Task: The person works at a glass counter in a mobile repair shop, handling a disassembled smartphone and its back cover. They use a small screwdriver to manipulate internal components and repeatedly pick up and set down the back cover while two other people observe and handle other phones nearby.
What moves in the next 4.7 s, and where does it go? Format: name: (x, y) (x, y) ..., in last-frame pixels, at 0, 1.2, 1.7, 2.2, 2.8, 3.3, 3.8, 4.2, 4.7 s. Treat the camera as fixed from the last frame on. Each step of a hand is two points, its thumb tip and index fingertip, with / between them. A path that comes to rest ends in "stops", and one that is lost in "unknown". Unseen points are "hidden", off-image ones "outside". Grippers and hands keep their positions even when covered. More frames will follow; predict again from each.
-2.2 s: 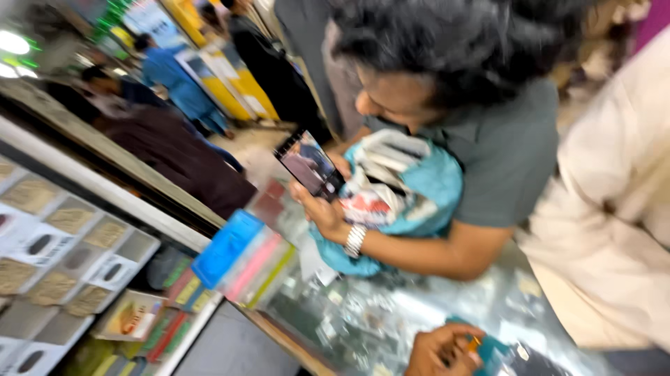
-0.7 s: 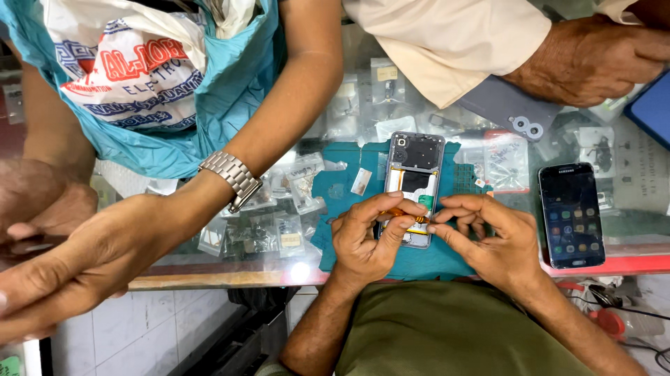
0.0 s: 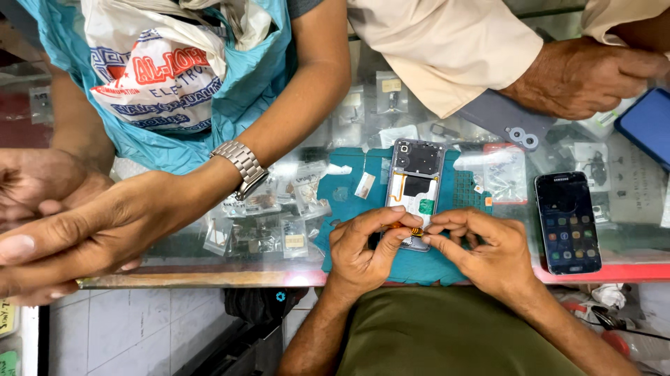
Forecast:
small orange screwdriver: (400, 229) (422, 236) (439, 241) hidden hidden hidden (352, 177) (374, 175) (374, 175)
black Samsung smartphone: (567, 222) (567, 222) (567, 222) (572, 218) (577, 217) (588, 211) stops
left hand: (410, 229)/(400, 209) (412, 240)/(427, 238) (414, 252)/(430, 256) (424, 244)/(430, 250) (428, 259)/(433, 246) (427, 256)/(433, 258) (363, 185)/(351, 157) (367, 187)/(355, 165) (382, 211)/(377, 188)
right hand: (431, 239)/(436, 219) (421, 249)/(418, 218) (485, 243)/(490, 225) (566, 243)/(636, 195) (557, 248)/(632, 196) (509, 240)/(521, 216) (471, 238)/(478, 218) (468, 236)/(476, 215) (464, 242)/(473, 222)

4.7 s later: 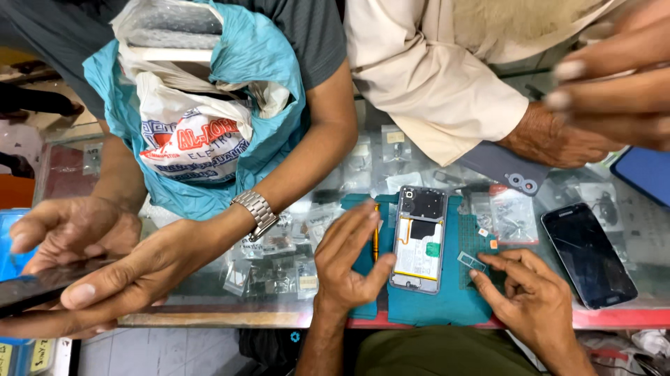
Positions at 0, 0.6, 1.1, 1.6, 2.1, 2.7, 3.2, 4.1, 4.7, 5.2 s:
SIM card tray: (472, 261) (471, 264) (466, 269) (410, 240) (391, 229) (393, 220) (409, 222) (429, 237) (441, 239) (445, 245)
small white SIM card: (483, 232) (483, 232) (483, 232) (483, 232) (483, 232) (483, 232) (481, 217) (462, 241) (462, 242) (454, 245)
left hand: (392, 248)/(385, 227) (434, 258)/(438, 242) (455, 274)/(455, 262) (401, 242)/(395, 233) (383, 231)/(376, 219) (388, 226)/(381, 211) (403, 232)/(399, 208) (424, 242)/(424, 227) (433, 246)/(435, 229) (435, 249)/(442, 234)
right hand: (477, 277)/(484, 256) (474, 277)/(481, 271) (472, 281)/(478, 269) (476, 263)/(479, 250) (544, 304)/(488, 253) (549, 246)/(524, 214) (482, 228)/(486, 213) (466, 254)/(465, 239) (471, 249)/(463, 236) (463, 250)/(464, 228)

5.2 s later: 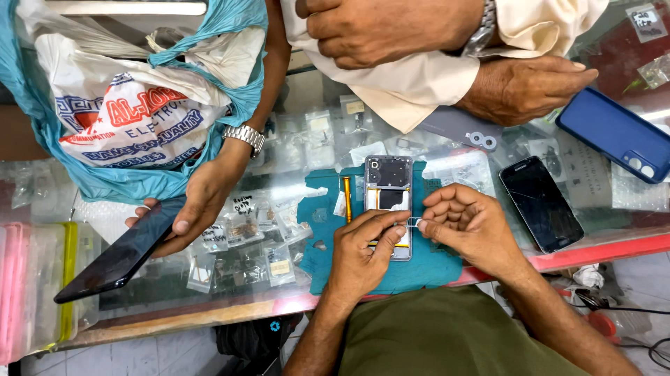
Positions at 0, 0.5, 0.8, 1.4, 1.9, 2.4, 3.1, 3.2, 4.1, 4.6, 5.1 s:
SIM card tray: (411, 222) (412, 222) (411, 222) (409, 220) (414, 217) (405, 208) (394, 202) (393, 202) (396, 206) (391, 204) (390, 205)
small white SIM card: (419, 222) (419, 222) (416, 222) (417, 220) (425, 217) (474, 202) hidden hidden hidden hidden hidden
small orange and white SIM card: (462, 209) (462, 209) (462, 209) (462, 209) (462, 209) (462, 209) (450, 208) (440, 209) (405, 203) (399, 202) (397, 202)
left hand: (401, 228)/(407, 213) (403, 227)/(409, 212) (403, 227)/(409, 211) (404, 228)/(407, 210) (403, 227)/(403, 206) (395, 220)/(390, 201) (388, 215)/(383, 196) (389, 215)/(382, 195) (389, 216)/(384, 198) (385, 217)/(380, 199) (383, 217)/(378, 198)
right hand: (427, 227)/(427, 206) (427, 225)/(426, 214) (426, 225)/(423, 216) (426, 221)/(423, 214) (431, 220)/(426, 212) (478, 210)/(478, 198) (451, 215)/(454, 210) (443, 215)/(440, 206) (411, 207)/(409, 199) (404, 207)/(406, 200) (401, 205)/(404, 199)

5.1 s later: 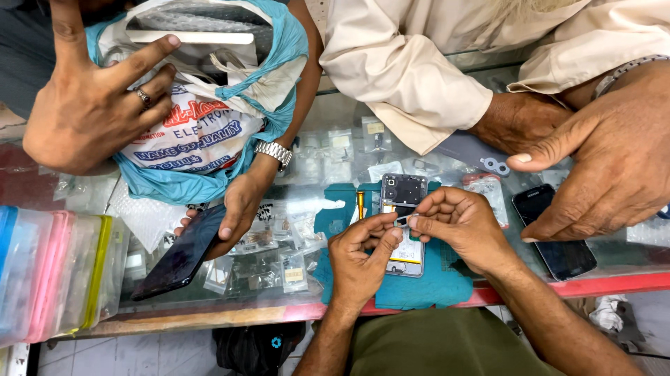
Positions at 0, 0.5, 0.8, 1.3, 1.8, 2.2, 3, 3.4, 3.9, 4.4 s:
opened smartphone with exposed battery: (403, 226) (403, 226) (403, 226) (403, 226) (400, 228) (404, 229) (458, 250) (445, 242) (458, 207) (451, 211)
SIM card tray: (404, 220) (407, 215) (407, 215) (392, 214) (369, 211) (360, 206) (358, 207) (360, 209) (381, 198) (401, 202)
small orange and white SIM card: (411, 217) (411, 214) (411, 214) (397, 214) (374, 211) (366, 206) (363, 206) (365, 207) (390, 198) (412, 203)
left hand: (397, 231)/(393, 213) (408, 219)/(409, 208) (405, 217)/(407, 209) (393, 215)/(393, 210) (372, 210)/(372, 207) (362, 208)/(363, 203) (360, 207)/(361, 203) (361, 207)/(362, 204) (387, 200)/(387, 196) (408, 204)/(407, 196)
right hand: (415, 221)/(417, 215) (420, 218)/(420, 212) (417, 218)/(417, 209) (424, 213)/(425, 197) (393, 256)/(421, 170) (403, 224)/(413, 178) (450, 231)/(419, 213) (437, 209)/(425, 205) (443, 219)/(445, 200) (431, 221)/(433, 203)

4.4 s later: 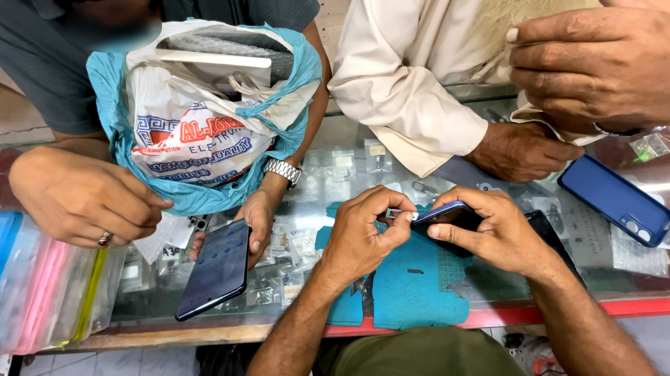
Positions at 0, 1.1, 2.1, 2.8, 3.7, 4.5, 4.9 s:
opened smartphone with exposed battery: (450, 225) (438, 219) (453, 223) (453, 220) (405, 227) (394, 232) (404, 245)
left hand: (410, 216)/(409, 208) (403, 211)/(391, 191) (414, 216)/(414, 200) (410, 211)/(411, 188) (404, 203)/(411, 190) (368, 192)/(383, 179) (377, 205)/(389, 191)
right hand: (431, 234)/(433, 216) (417, 226)/(423, 207) (435, 219)/(441, 203) (436, 208)/(445, 193) (441, 264)/(449, 205) (424, 279)/(439, 221) (427, 274)/(441, 222)

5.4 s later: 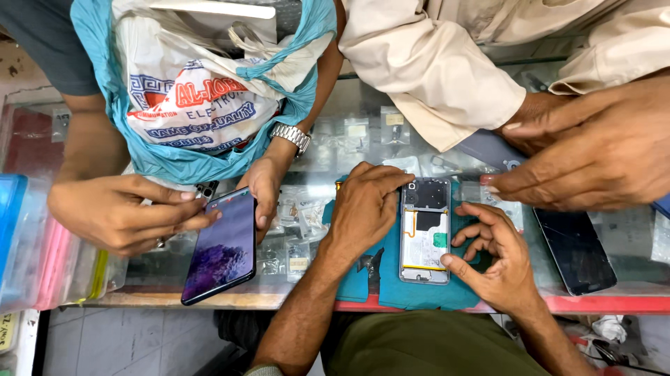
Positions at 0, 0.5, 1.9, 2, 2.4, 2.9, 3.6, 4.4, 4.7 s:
small orange screwdriver: (338, 187) hidden (370, 191) (370, 192) (376, 189) stops
left hand: (390, 190)/(411, 175) (334, 202)/(330, 182) (372, 206)/(369, 186) (374, 207)/(371, 189) (404, 229)/(389, 203) (415, 257)/(387, 232) stops
right hand: (445, 259)/(466, 207) (446, 255)/(454, 222) (442, 249)/(445, 228) (441, 247)/(443, 227) (444, 178)/(444, 168) (431, 182)/(433, 176) (427, 179)/(436, 176) stops

